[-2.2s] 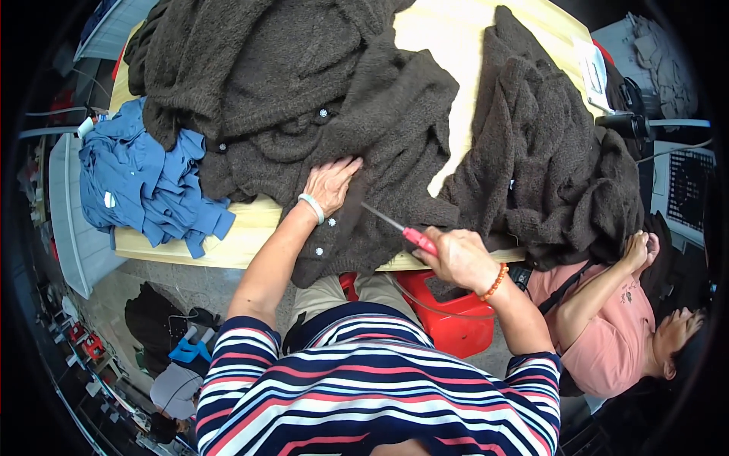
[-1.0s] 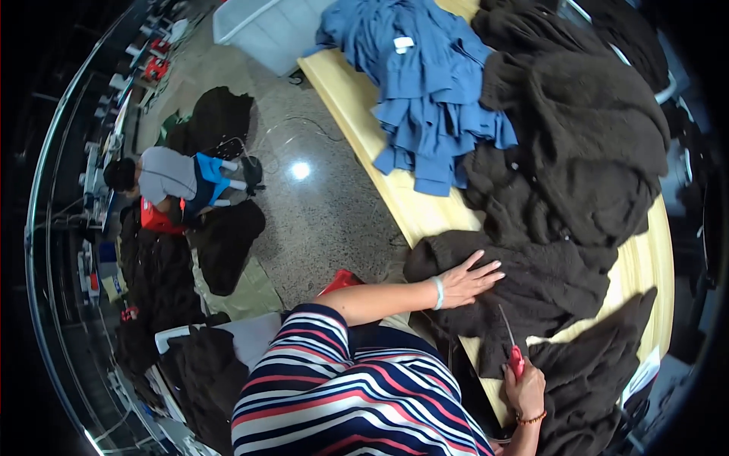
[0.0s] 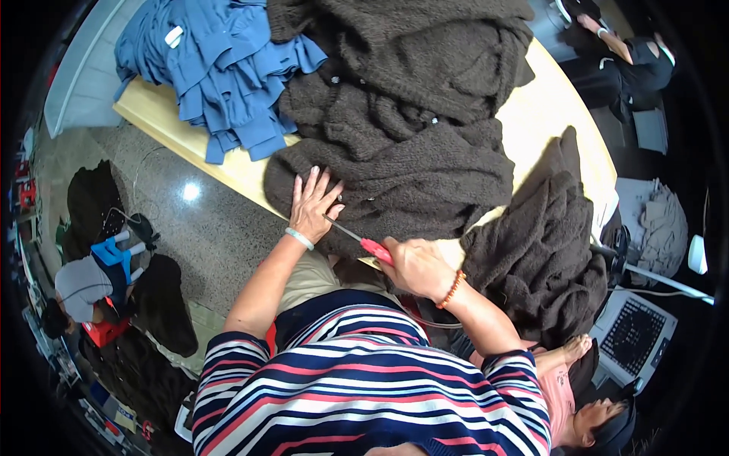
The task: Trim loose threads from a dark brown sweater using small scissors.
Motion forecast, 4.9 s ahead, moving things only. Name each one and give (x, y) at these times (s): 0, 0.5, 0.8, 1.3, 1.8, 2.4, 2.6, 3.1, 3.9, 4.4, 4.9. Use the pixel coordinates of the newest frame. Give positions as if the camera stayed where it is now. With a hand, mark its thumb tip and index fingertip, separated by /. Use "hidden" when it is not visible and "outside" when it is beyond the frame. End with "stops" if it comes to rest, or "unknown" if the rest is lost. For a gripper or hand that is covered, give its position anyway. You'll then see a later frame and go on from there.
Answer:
red-handled thread trimmer: (369, 245) (422, 250) (406, 246) (401, 262) (388, 260) (439, 257) (442, 254) (425, 258) (373, 279) (487, 272) (548, 267)
dark brown buttoned sweater: (404, 188) (402, 188) (398, 188) (393, 190) (392, 187) (396, 190) (391, 187) (393, 186) (383, 176) (472, 194) (538, 218)
left hand: (340, 206)/(340, 184) (365, 191)/(365, 183) (357, 186)/(357, 182) (334, 216)/(337, 194) (333, 214)/(341, 197) (387, 205)/(393, 185) (385, 209)/(393, 187) (376, 220)/(387, 201) (301, 211)/(300, 173) (497, 274)/(518, 260) (442, 121)/(475, 101)
right hand: (385, 261)/(396, 253) (427, 270)/(436, 260) (411, 266)/(424, 260) (412, 277)/(421, 268) (399, 276)/(411, 268) (436, 278)/(447, 272) (439, 275)/(449, 269) (429, 276)/(440, 269) (386, 288)/(389, 276) (484, 274)/(491, 274) (537, 269)/(556, 259)

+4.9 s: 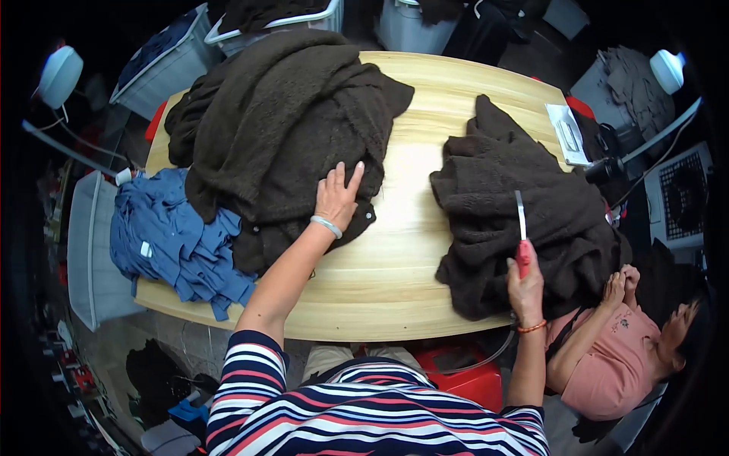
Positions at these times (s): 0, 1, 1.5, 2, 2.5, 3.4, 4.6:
red-handled thread trimmer: (524, 249) (399, 260) (372, 163) (391, 265) (392, 244) (402, 235) hidden
dark brown buttoned sweater: (262, 114) (262, 114) (262, 114) (262, 114) (271, 129) (274, 118) (287, 95)
left hand: (355, 199)/(361, 167) (339, 197)/(337, 197) (341, 210)/(341, 215) (341, 221)/(344, 217) (216, 168)/(220, 169) (211, 130)/(198, 122) (238, 117)/(245, 99)
right hand: (513, 259)/(528, 236) (406, 277)/(408, 252) (378, 182)/(385, 175) (393, 281)/(394, 265) (392, 259)/(391, 238) (401, 252)/(402, 232) unknown

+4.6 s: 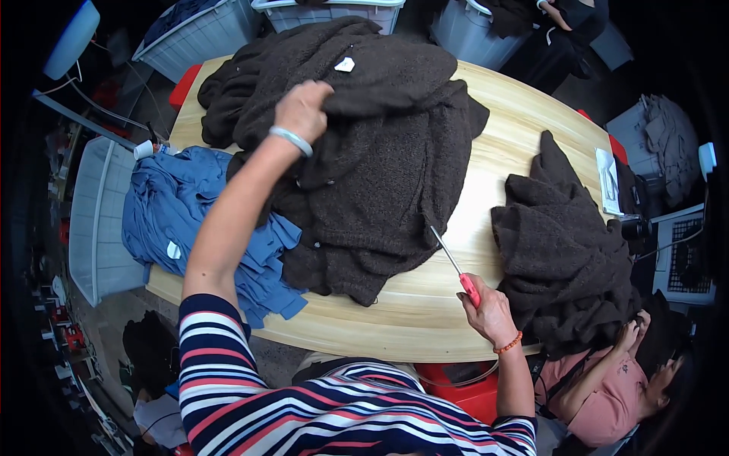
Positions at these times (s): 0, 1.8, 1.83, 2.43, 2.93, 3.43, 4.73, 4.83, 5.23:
red-handled thread trimmer: hidden (386, 190) (405, 185) (573, 254) (546, 287) (556, 245) (472, 189) (451, 209) (443, 197)
dark brown buttoned sweater: (364, 91) (336, 130) (340, 128) (413, 168) (417, 224) (399, 204) (384, 189) stops
left hand: (310, 109)/(322, 89) (244, 116)/(247, 93) (248, 120)/(250, 91) (346, 171)/(355, 162) (334, 311)/(336, 244) (408, 287)/(411, 267) (406, 139)/(401, 134) (399, 138)/(394, 138) (398, 141)/(390, 144)

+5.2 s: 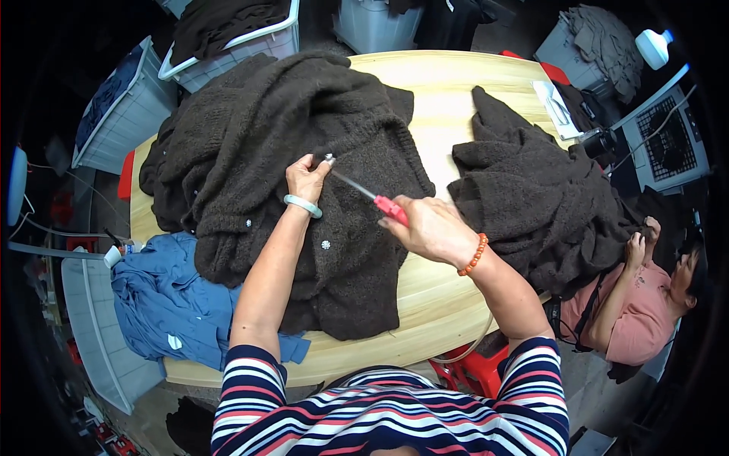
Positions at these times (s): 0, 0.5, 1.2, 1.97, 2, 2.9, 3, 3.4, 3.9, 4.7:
red-handled thread trimmer: (385, 204) (395, 239) (405, 287) (415, 313) (413, 315) (416, 314) (411, 308) (410, 291) (414, 294) hidden
dark brown buttoned sweater: (336, 211) (337, 215) (342, 216) (335, 235) (334, 238) (337, 241) (336, 238) (341, 232) (336, 228) (452, 262)
left hand: (328, 162)/(322, 168) (306, 195)/(311, 196) (323, 219)/(313, 213) (330, 291)/(322, 276) (329, 291)/(323, 278) (342, 269)/(341, 262) (339, 250)/(327, 236) (331, 238)/(330, 231) (335, 245)/(337, 240) (560, 390)/(563, 376)
right hand: (386, 222)/(400, 211) (398, 259)/(404, 241) (410, 306)/(415, 287) (421, 327)/(422, 312) (420, 328)/(422, 313) (424, 329)/(426, 314) (422, 323)/(424, 308) (413, 307)/(420, 293) (423, 309)/(430, 297) (433, 314)/(426, 293)

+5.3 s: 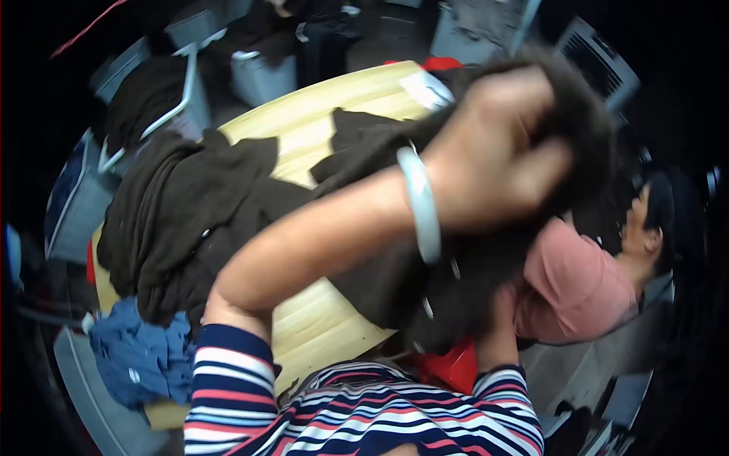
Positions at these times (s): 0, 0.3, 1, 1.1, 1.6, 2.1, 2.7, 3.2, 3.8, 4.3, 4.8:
red-handled thread trimmer: hidden hidden (357, 266) (319, 266) (272, 298) (273, 267) (269, 269) (279, 278) (255, 291) (256, 315) (265, 294)
dark brown buttoned sweater: (456, 245) (431, 167) (399, 194) stops
dark brown buttoned sweater: (228, 199) (228, 199) (228, 199) (206, 215) (210, 232) (208, 224) (214, 221) (193, 229) (185, 234) (177, 240) (172, 237)
left hand: (566, 148)/(580, 128) (448, 18)/outside (200, 255)/(184, 226) (201, 249)/(195, 233) (237, 253)/(240, 248) (238, 224)/(227, 216) (236, 233)/(236, 228) (222, 276)/(214, 262) (215, 272)/(215, 265) (210, 297)/(206, 285) (239, 279)/(214, 251)
right hand: (439, 219)/(433, 199) (481, 138)/(481, 141) (357, 279)/(349, 254) (323, 277)/(313, 251) (276, 310)/(277, 297) (274, 279)/(277, 267) (274, 281)/(282, 271) (282, 291)/(285, 280) (262, 299)/(265, 290) (265, 323)/(265, 312) (270, 306)/(269, 294)

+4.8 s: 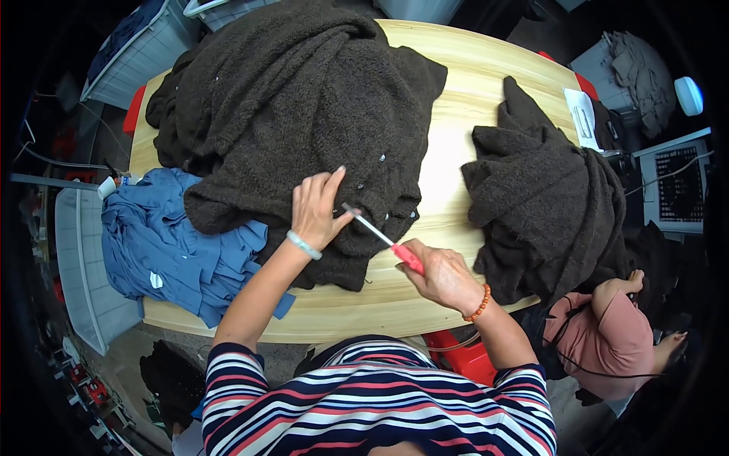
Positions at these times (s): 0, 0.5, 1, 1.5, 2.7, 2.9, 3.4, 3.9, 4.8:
red-handled thread trimmer: (401, 252) (430, 238) (446, 228) (457, 218) (362, 112) (463, 132) (501, 207) (491, 206) (397, 259)
dark brown buttoned sweater: (330, 142) (330, 137) (333, 136) (362, 175) (552, 211) stops
dark brown sweater with white tag: hidden hidden hidden (252, 90) (326, 166) (341, 151) (385, 172) (377, 168) (377, 168)
left hand: (355, 212)/(342, 168) (372, 165)/(371, 159) (386, 156)/(377, 154) (481, 303)/(476, 294) (279, 212)/(279, 222) (342, 227)/(332, 236) (352, 242)/(357, 239) (327, 225)/(325, 216) (292, 212)/(296, 206)
right hand: (404, 269)/(405, 255) (430, 255)/(437, 244) (442, 245)/(449, 234) (453, 233)/(456, 218) (360, 140)/(351, 107) (447, 152)/(448, 121) (494, 226)/(499, 209) (478, 219)/(485, 200) (405, 273)/(402, 256)

